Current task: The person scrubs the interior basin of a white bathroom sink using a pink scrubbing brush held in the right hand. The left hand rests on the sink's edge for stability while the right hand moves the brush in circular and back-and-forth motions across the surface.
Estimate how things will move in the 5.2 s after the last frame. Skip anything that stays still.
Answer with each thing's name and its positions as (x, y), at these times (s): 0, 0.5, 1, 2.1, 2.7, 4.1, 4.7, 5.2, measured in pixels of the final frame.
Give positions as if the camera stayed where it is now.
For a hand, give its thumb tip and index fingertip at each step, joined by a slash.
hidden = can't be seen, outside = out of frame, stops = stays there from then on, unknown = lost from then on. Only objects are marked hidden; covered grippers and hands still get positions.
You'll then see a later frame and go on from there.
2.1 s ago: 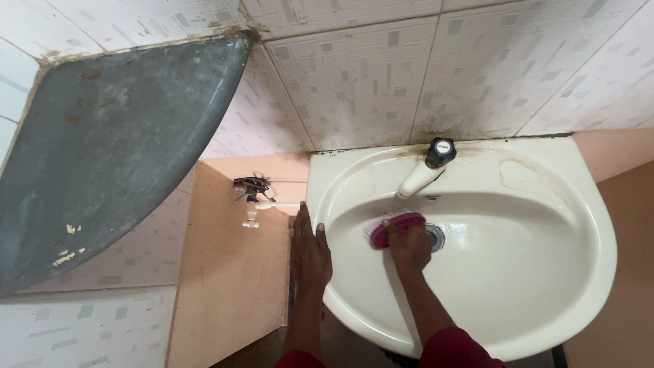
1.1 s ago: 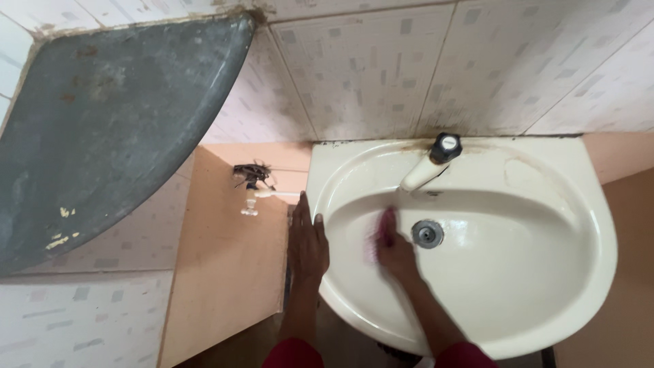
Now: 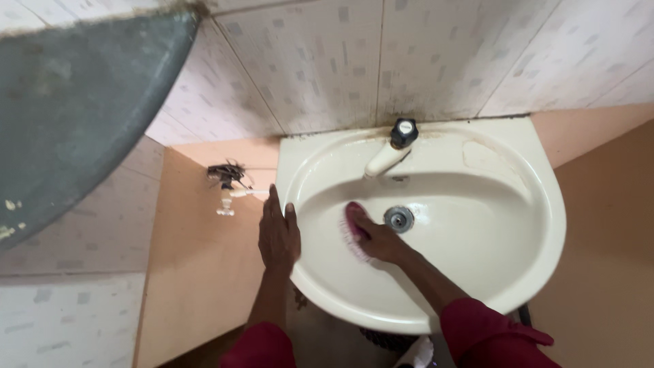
pink scrubbing brush: (357, 227) (340, 250) (327, 239) (340, 267) (401, 267) (395, 267) (372, 284) (409, 281)
left hand: (291, 204)/(271, 185) (292, 208)/(273, 189) (291, 207)/(273, 190) (292, 209)/(272, 189) (292, 208)/(273, 190) (292, 210)/(274, 189) (321, 244)/(295, 219) (314, 241)/(286, 220)
right hand: (358, 242)/(350, 212) (346, 264)/(335, 231) (333, 258)/(326, 225) (354, 291)/(332, 256) (418, 283)/(392, 259) (401, 285)/(385, 260) (378, 297)/(358, 277) (401, 274)/(388, 262)

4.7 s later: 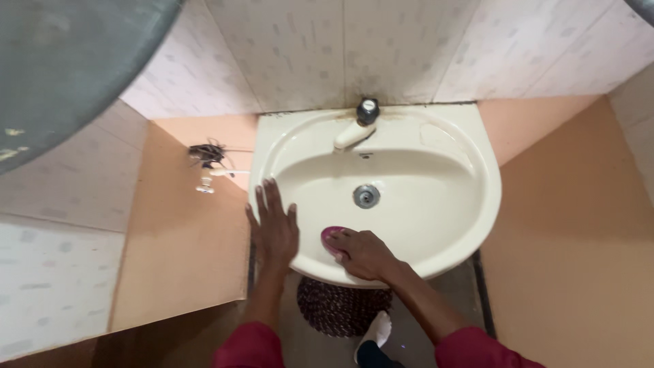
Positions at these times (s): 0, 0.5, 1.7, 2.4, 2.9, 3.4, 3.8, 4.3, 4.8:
pink scrubbing brush: (338, 242) (372, 242) (402, 205) (391, 197) (368, 187) (377, 188) (383, 188) (375, 191) (369, 195)
left hand: (293, 204)/(271, 181) (287, 201)/(262, 182) (284, 200)/(263, 181) stops
right hand: (343, 254)/(327, 237) (365, 234)/(355, 227) (393, 214)/(393, 198) (387, 213)/(386, 192) (368, 208)/(358, 185) (381, 207)/(368, 188) (385, 207)/(372, 188) (382, 209)/(364, 192) (376, 213)/(361, 196)

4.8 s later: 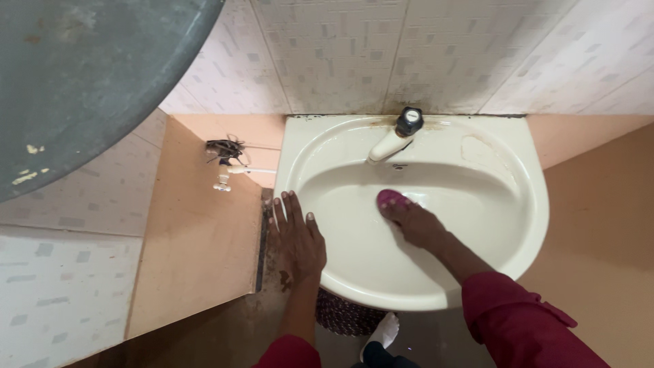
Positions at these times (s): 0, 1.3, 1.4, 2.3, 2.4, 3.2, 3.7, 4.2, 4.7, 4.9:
pink scrubbing brush: (394, 205) (393, 208) (396, 217) (390, 218) (387, 220) (340, 227) (365, 234) (374, 222) (378, 215) (346, 224)
right hand: (401, 225)/(386, 207) (400, 229)/(382, 211) (405, 234)/(388, 218) (396, 238)/(382, 223) (394, 240)/(377, 223) (348, 244)/(333, 225) (371, 250)/(353, 233) (375, 240)/(360, 223) (382, 233)/(360, 211) (355, 245)/(337, 221)

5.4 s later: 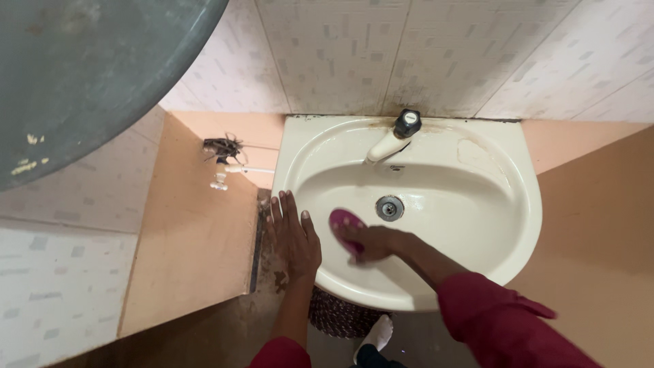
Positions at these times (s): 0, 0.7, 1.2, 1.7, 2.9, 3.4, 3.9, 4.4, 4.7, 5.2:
pink scrubbing brush: (348, 231) (363, 199) (414, 199) (369, 207) (330, 239) (338, 247) (320, 223) (326, 237) (414, 261) (353, 241)
right hand: (356, 260)/(341, 226) (379, 225)/(353, 203) (425, 229)/(403, 204) (370, 235)/(359, 202) (340, 255)/(319, 228) (349, 264)/(323, 235) (323, 251)/(309, 219) (335, 256)/(317, 232) (420, 273)/(399, 269) (357, 259)/(347, 245)

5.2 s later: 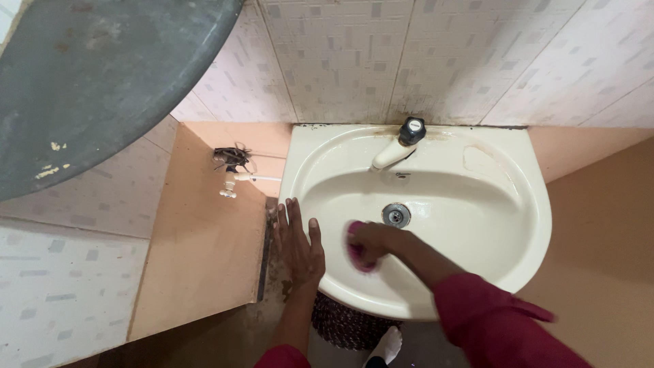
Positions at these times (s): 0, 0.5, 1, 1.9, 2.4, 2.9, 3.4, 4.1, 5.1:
pink scrubbing brush: (360, 246) (338, 202) (336, 201) (381, 189) (388, 192) (386, 194) (340, 201) (352, 198) (365, 239)
left hand: (314, 219)/(293, 200) (318, 215)/(298, 196) (313, 218)/(296, 200) (310, 215)/(289, 197) (313, 214)/(293, 197) (311, 214)/(291, 197) (309, 215)/(288, 197) (303, 215)/(285, 197) (297, 217)/(277, 201)
right hand: (363, 265)/(353, 250) (327, 226)/(346, 198) (320, 211)/(334, 202) (384, 189)/(384, 189) (393, 191)/(393, 187) (384, 184)/(390, 185) (338, 210)/(339, 210) (348, 195)/(353, 199) (374, 257)/(362, 236)

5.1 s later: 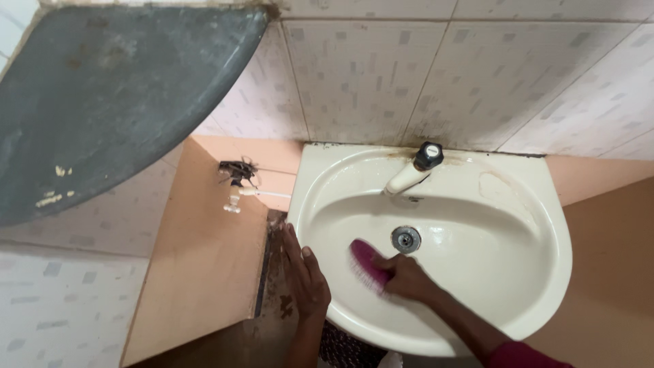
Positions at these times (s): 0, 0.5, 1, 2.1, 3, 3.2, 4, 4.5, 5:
pink scrubbing brush: (371, 266) (362, 259) (362, 261) (393, 269) (400, 294) (351, 265) (382, 300) (424, 299) (467, 277)
right hand: (380, 285)/(368, 262) (360, 283)/(364, 265) (374, 276)/(359, 256) (402, 287)/(386, 271) (413, 310)/(381, 287) (362, 285)/(345, 260) (411, 323)/(380, 296) (447, 312)/(420, 293) (479, 289)/(469, 278)

